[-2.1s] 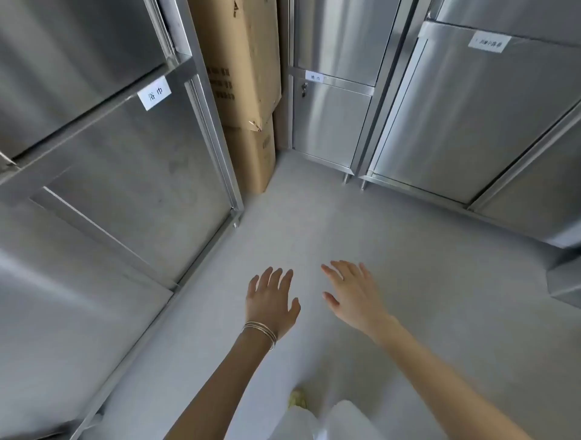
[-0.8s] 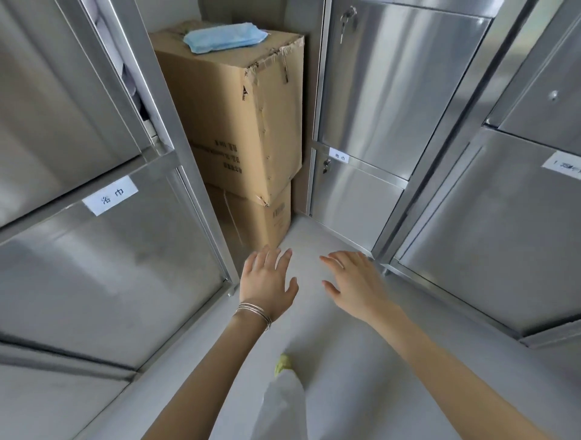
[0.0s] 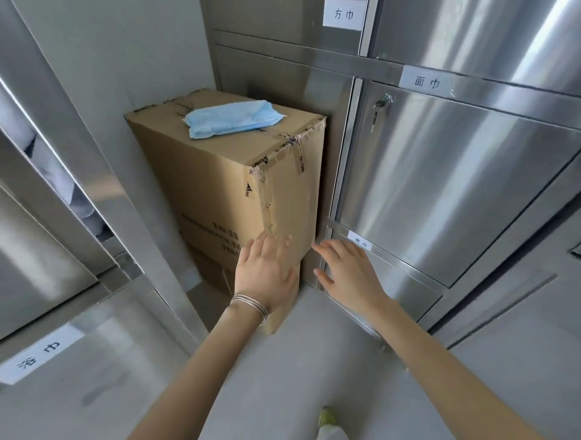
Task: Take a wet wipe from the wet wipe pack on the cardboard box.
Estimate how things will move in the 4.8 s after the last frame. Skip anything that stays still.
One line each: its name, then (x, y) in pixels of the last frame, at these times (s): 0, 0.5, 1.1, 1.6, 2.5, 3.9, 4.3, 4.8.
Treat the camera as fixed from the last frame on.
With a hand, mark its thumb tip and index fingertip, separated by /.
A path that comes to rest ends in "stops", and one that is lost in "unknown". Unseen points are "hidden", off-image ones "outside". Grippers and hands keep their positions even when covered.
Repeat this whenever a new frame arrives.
white wet wipe: hidden hidden hidden hidden hidden (230, 119) (230, 120) (241, 76)
left hand: (290, 266)/(285, 238) (278, 182)/(267, 165) (223, 118)/(211, 106) (224, 126)/(211, 110) (223, 122)/(208, 106) (218, 115)/(208, 95) (234, 123)/(214, 108) (235, 125)/(215, 108)
right hand: (318, 268)/(316, 244) (308, 177)/(303, 160) (252, 116)/(248, 105) (236, 125)/(232, 118) (232, 92)/(242, 105) (232, 115)/(231, 116) (233, 114)/(234, 116) (248, 54)/(246, 54)

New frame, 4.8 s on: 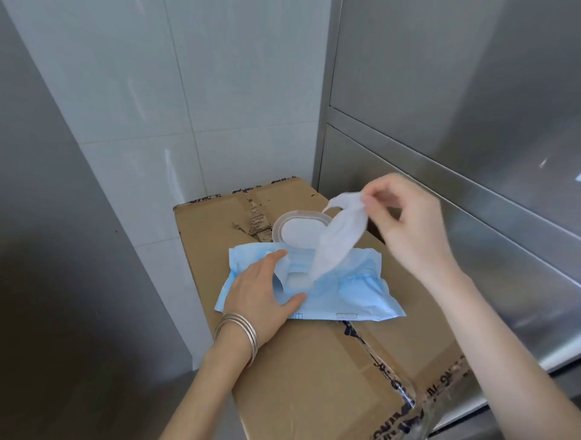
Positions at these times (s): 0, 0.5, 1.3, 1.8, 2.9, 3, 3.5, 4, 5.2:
blue wet wipe pack with flip lid: (309, 284) (310, 283) (312, 285) (310, 283) (290, 275) stops
white wet wipe: (338, 236) (362, 246) (373, 258) (357, 241) (308, 293) (304, 295) (303, 295) (316, 285) (304, 295)
left hand: (304, 290)/(283, 245) (307, 287)/(318, 268) (308, 249)/(301, 207) (305, 302)/(312, 283) (283, 256)/(287, 238) (288, 262)/(290, 249) (292, 252)/(294, 252) (300, 285)/(297, 283) (264, 306)/(274, 282)
right hand: (364, 197)/(361, 199) (389, 227)/(382, 223) (410, 238)/(394, 232) (385, 218)/(376, 212) (357, 260)/(359, 248) (339, 274)/(339, 261) (331, 264)/(332, 264) (340, 235)/(336, 239) (301, 298)/(283, 280)

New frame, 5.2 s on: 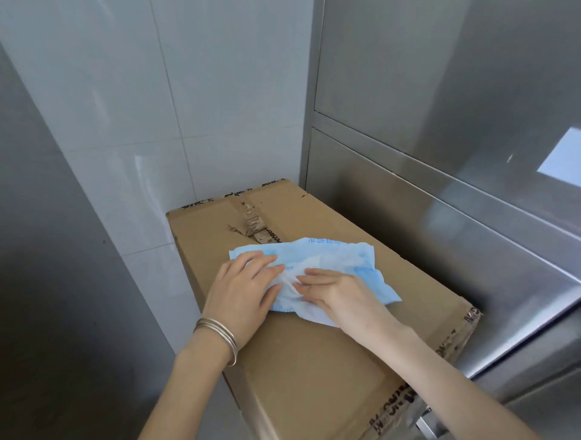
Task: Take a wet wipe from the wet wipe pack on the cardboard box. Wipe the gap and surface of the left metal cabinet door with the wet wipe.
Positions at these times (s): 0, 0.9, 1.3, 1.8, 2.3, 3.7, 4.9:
white wet wipe: (307, 289) outside hidden hidden hidden hidden hidden
left hand: (269, 301)/(277, 278) outside unknown
right hand: (304, 291)/(286, 275) outside unknown

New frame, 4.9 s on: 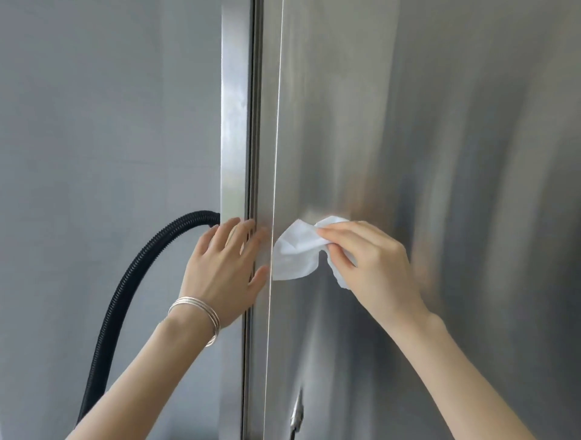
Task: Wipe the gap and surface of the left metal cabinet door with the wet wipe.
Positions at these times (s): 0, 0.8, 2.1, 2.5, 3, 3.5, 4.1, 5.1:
white wet wipe: (307, 249) (268, 93) (274, 18) (273, 15) (268, 56) (270, 133) (264, 179) (258, 358)
left hand: (260, 264)/(253, 237) (250, 139)/(236, 72) (254, 145)/(240, 77) (255, 146)/(239, 77) (248, 165)/(237, 108) (235, 167)/(234, 117) (256, 110)/(264, 60) (246, 274)/(267, 262)
right hand: (340, 240)/(325, 229) (267, 93)/(270, 89) (271, 22)/outside (261, 21)/outside (257, 80)/(263, 39) (247, 153)/(266, 119) (241, 186)/(267, 156) (234, 364)/(264, 342)

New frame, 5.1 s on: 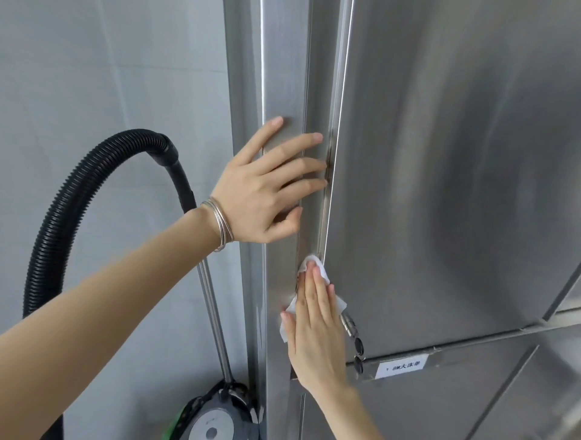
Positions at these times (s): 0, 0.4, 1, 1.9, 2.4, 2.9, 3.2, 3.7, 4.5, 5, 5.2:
white wet wipe: (311, 289) (309, 319) (306, 353) (384, 350) outside outside outside outside outside outside outside
left hand: (297, 195)/(315, 176) (298, 227)/(312, 203) (293, 271)/(309, 248) (342, 264)/(355, 253) (534, 233)/(549, 211) outside outside outside outside outside outside
right hand: (289, 303)/(307, 271) (292, 334)/(304, 301) (291, 372)/(301, 340) (387, 365)/(376, 352) outside outside outside outside outside outside outside

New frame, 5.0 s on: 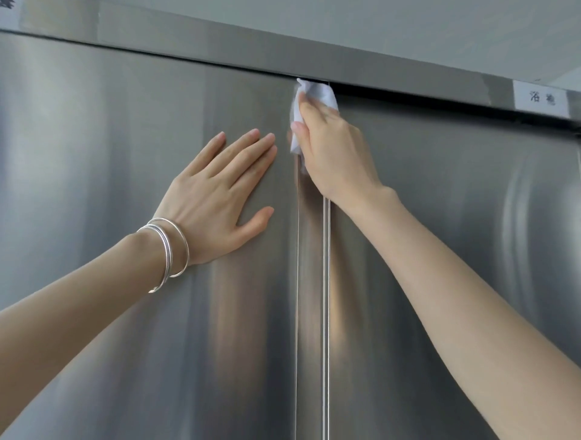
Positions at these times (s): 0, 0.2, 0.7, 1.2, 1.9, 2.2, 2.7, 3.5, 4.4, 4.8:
white wet wipe: (312, 107) (312, 173) (310, 253) (314, 272) (314, 293) outside outside outside outside outside
left hand: (269, 202)/(265, 143) (264, 223)/(258, 163) (257, 320)/(251, 250) (257, 320)/(252, 248) (258, 352)/(264, 276) outside/(260, 410) outside/(259, 407) outside/(259, 408) outside outside
right hand: (297, 117)/(299, 85) (300, 199)/(303, 168) (301, 280)/(303, 250) (306, 303)/(304, 269) (304, 318)/(304, 279) outside outside outside outside outside

